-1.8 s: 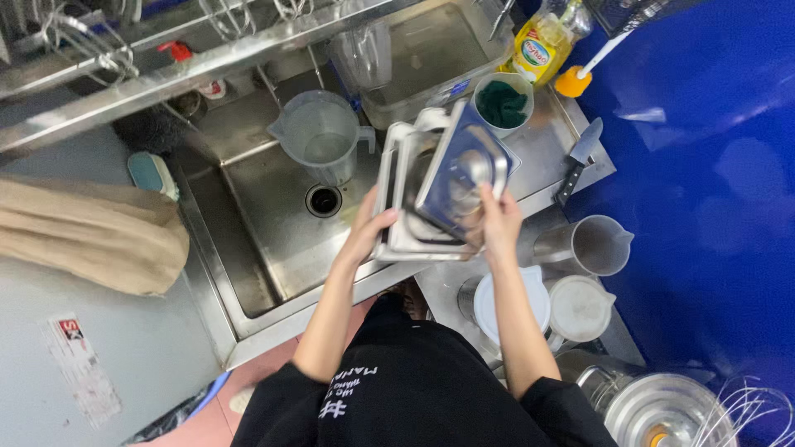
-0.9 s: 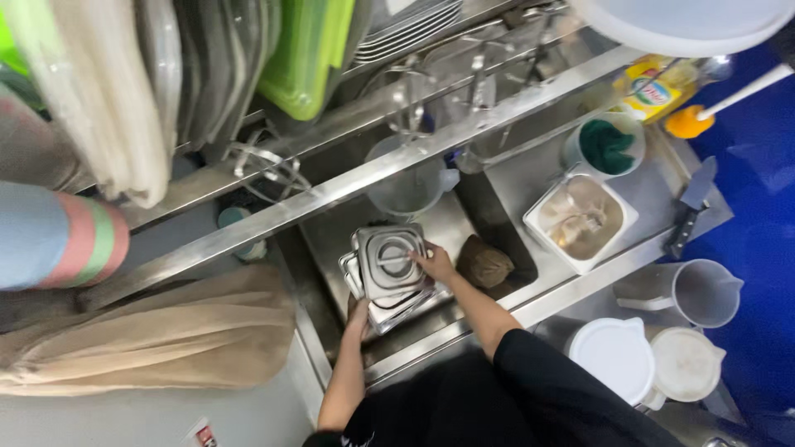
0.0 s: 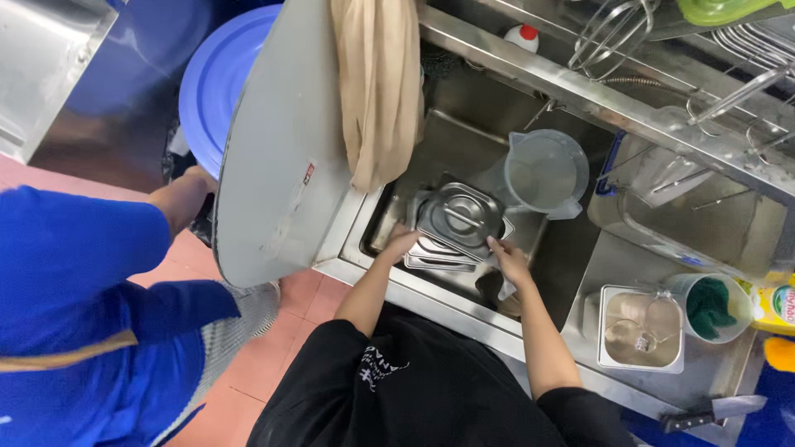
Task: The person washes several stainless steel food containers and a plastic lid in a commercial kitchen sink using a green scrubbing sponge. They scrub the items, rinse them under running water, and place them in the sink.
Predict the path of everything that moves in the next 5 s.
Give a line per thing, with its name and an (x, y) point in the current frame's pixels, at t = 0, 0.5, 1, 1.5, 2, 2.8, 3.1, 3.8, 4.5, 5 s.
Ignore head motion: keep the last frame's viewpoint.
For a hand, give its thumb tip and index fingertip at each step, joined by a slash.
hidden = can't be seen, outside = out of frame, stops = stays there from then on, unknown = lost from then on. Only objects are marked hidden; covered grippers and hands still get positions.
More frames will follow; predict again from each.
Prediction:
stack of steel lids: (455, 225) (433, 222) (418, 226) (429, 207) stops
crumpled white wrapper: (507, 289) (504, 291) (451, 256) (357, 282) hidden hidden hidden hidden hidden hidden
white plastic soap bowl: (711, 308) (711, 308) (711, 308) (711, 308) (711, 308) (685, 313) (729, 329) (757, 308) (762, 323) (734, 322)
green scrubbing sponge: (711, 307) (711, 307) (711, 307) (711, 307) (711, 307) (711, 307) (698, 320) (726, 320) (756, 321) (732, 322)
yellow dish soap bottle: (775, 304) (775, 304) (775, 304) (775, 304) (775, 304) (775, 304) hidden hidden hidden outside
left hand: (428, 229)/(423, 220) (413, 234)/(409, 225) (413, 240)/(410, 231) (360, 274)/(362, 265) (352, 255)/(350, 256) (571, 242)/(564, 243) (779, 320)/(752, 295) outside (794, 285)/(777, 262) (740, 282)/(716, 266)
right hand: (489, 237)/(493, 245) (508, 255)/(503, 259) (465, 224)/(457, 226) (390, 249)/(385, 240) (618, 257)/(624, 253) (680, 342)/(689, 347) (753, 373)/(759, 367) outside outside outside

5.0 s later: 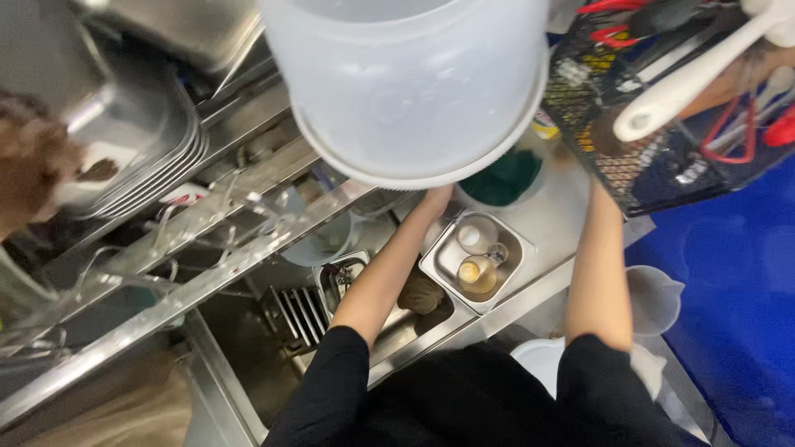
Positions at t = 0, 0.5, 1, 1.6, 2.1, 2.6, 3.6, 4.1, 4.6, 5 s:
white plastic soap bowl: (502, 176) (478, 204) (530, 195) (503, 184) stops
green scrubbing sponge: (501, 178) (469, 207) (519, 195) (493, 196) stops
yellow dish soap bottle: (547, 128) (529, 124) stops
clear plastic container: hidden hidden hidden hidden hidden (382, 174) (435, 188) (434, 149) (376, 167) (422, 205)
left hand: (460, 155)/(451, 145) (283, 213)/(265, 206) (266, 205)/(252, 203) (274, 236)/(261, 234) (333, 253)/(303, 226) (310, 284)/(282, 259) (323, 294)/(307, 270) (308, 299)/(295, 280) (328, 283)/(318, 263) (383, 242)/(384, 223)
right hand: (591, 124)/(616, 113) (511, 216)/(501, 214) (544, 205)/(547, 213) (368, 204)/(370, 188) (356, 152)/(361, 127) (373, 181)/(386, 148) (437, 192)/(443, 160) (402, 155)/(448, 124) (371, 190)/(382, 142) (417, 236)/(442, 182)

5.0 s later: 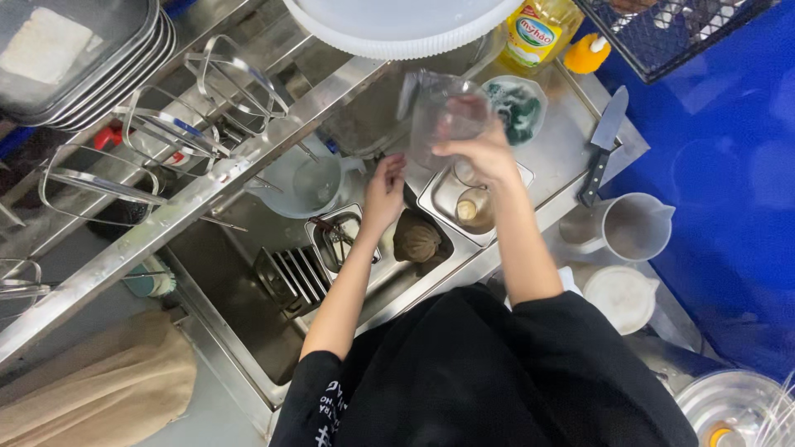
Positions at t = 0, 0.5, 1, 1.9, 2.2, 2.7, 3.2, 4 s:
green scrubbing sponge: (515, 113) (515, 113) (515, 113) (499, 117) (453, 136) (345, 263) (350, 263) (322, 242)
clear plastic container: (445, 117) (448, 81) (426, 81) hidden hidden hidden hidden hidden
small clear glass cup: hidden (461, 155) (461, 155) (402, 175) (339, 210) (276, 298) (267, 324) (290, 290)
left hand: (401, 175)/(400, 157) (467, 161)/(464, 131) (434, 162)/(434, 144) (427, 200)/(395, 160) (392, 213)/(347, 176) (343, 233)/(315, 226) (311, 245)/(304, 239) (308, 240)/(326, 245)
right hand: (440, 150)/(459, 99) (447, 118)/(472, 43) (438, 87)/(429, 48) (498, 132)/(494, 109) (472, 126)/(466, 110) (348, 250)/(344, 247) (351, 244)/(350, 244) (337, 236)/(340, 222)

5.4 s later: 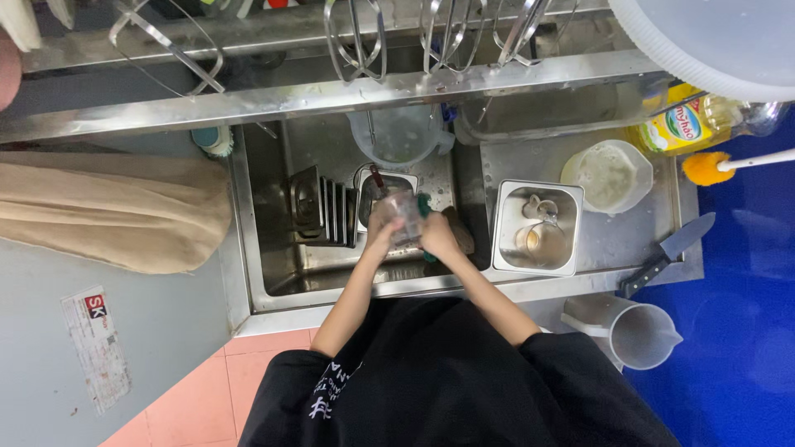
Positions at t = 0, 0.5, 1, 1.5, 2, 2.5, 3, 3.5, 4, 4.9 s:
green scrubbing sponge: (425, 217) (503, 216) (611, 160) (569, 191) (397, 193) (390, 196) (413, 199) (406, 191) (412, 172) (413, 165)
small clear glass cup: (401, 215) (384, 244) (365, 249) stops
steel tongs: hidden (374, 214) (379, 205) (376, 205) (393, 204) (388, 207) (364, 196) (392, 214) (408, 214) (396, 208)
left hand: (403, 221)/(399, 195) (402, 254)/(375, 230) (383, 223)/(376, 203) (375, 220)/(366, 229) (400, 250)/(384, 220) (395, 248)/(376, 222) (385, 234)/(372, 223) (399, 240)/(386, 222) (412, 242)/(395, 224) (397, 232)/(387, 224)
right hand: (413, 220)/(419, 230) (514, 217)/(517, 213) (593, 171)/(606, 149) (600, 181)/(584, 176) (399, 183)/(396, 179) (393, 181)/(388, 183) (417, 168)/(423, 191) (392, 165)/(407, 175) (411, 126)/(413, 140) (414, 136)/(417, 146)

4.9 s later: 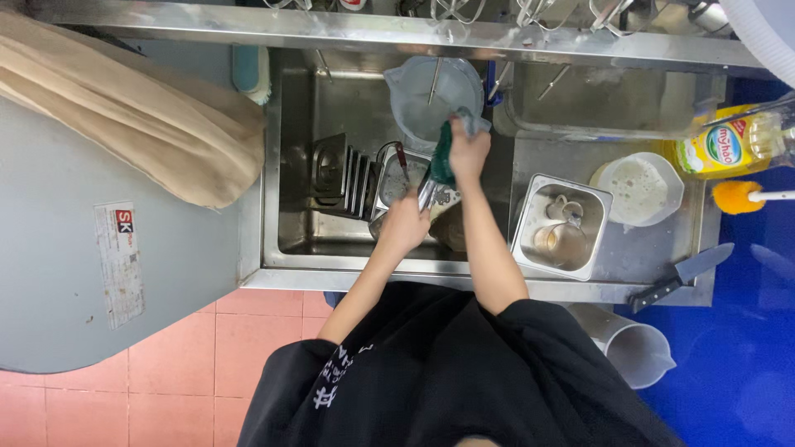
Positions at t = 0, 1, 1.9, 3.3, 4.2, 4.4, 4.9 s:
green scrubbing sponge: (450, 149) (435, 190) (522, 227) (495, 188) (464, 211) (458, 216) (469, 236)
steel tongs: (430, 186) (421, 172) (439, 199) hidden hidden hidden hidden
red-handled steel scoop: hidden hidden hidden (476, 205) (478, 188) (459, 189) (452, 188)
left hand: (425, 211)/(415, 202) (435, 210)/(418, 183) (432, 197)/(432, 184) (467, 206)/(470, 206) (447, 188)/(451, 198) (465, 181)/(476, 201) (457, 186)/(453, 187)
right hand: (457, 121)/(457, 131) (427, 185)/(429, 195) (536, 233)/(536, 211) (496, 188)/(516, 183) (460, 208)/(465, 206) (458, 211)/(457, 215) (468, 231)/(463, 238)

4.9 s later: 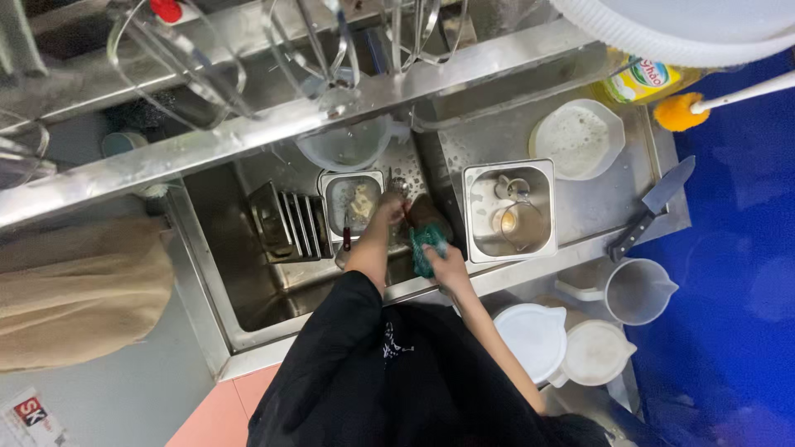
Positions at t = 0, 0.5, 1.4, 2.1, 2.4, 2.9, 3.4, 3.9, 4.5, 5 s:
green scrubbing sponge: (429, 247) (412, 226) (571, 137) (422, 167) (394, 188) (399, 189) (399, 215) (431, 239) (438, 246) (596, 163)
red-handled steel scoop: (400, 199) (407, 183) stops
red-handled steel scoop: (347, 228) (348, 224) (370, 220) (403, 227) (385, 236) (390, 230) (402, 196) (426, 213) (419, 177) (406, 200)
left hand: (406, 191)/(404, 191) (359, 238)/(353, 235) (358, 248)/(362, 250) (391, 253)/(394, 259) (380, 238)/(386, 257) (389, 238)/(397, 256) (391, 210)/(393, 213) (433, 211)/(430, 221) (431, 174)/(409, 167) (339, 189)/(329, 166)
right hand: (425, 243)/(424, 250) (426, 225)/(422, 213) (574, 139)/(581, 123) (429, 172)/(437, 166) (415, 192)/(399, 185) (404, 179)/(406, 198) (398, 217)/(396, 223) (432, 237)/(426, 249) (450, 248)/(450, 259) (619, 180)/(610, 195)

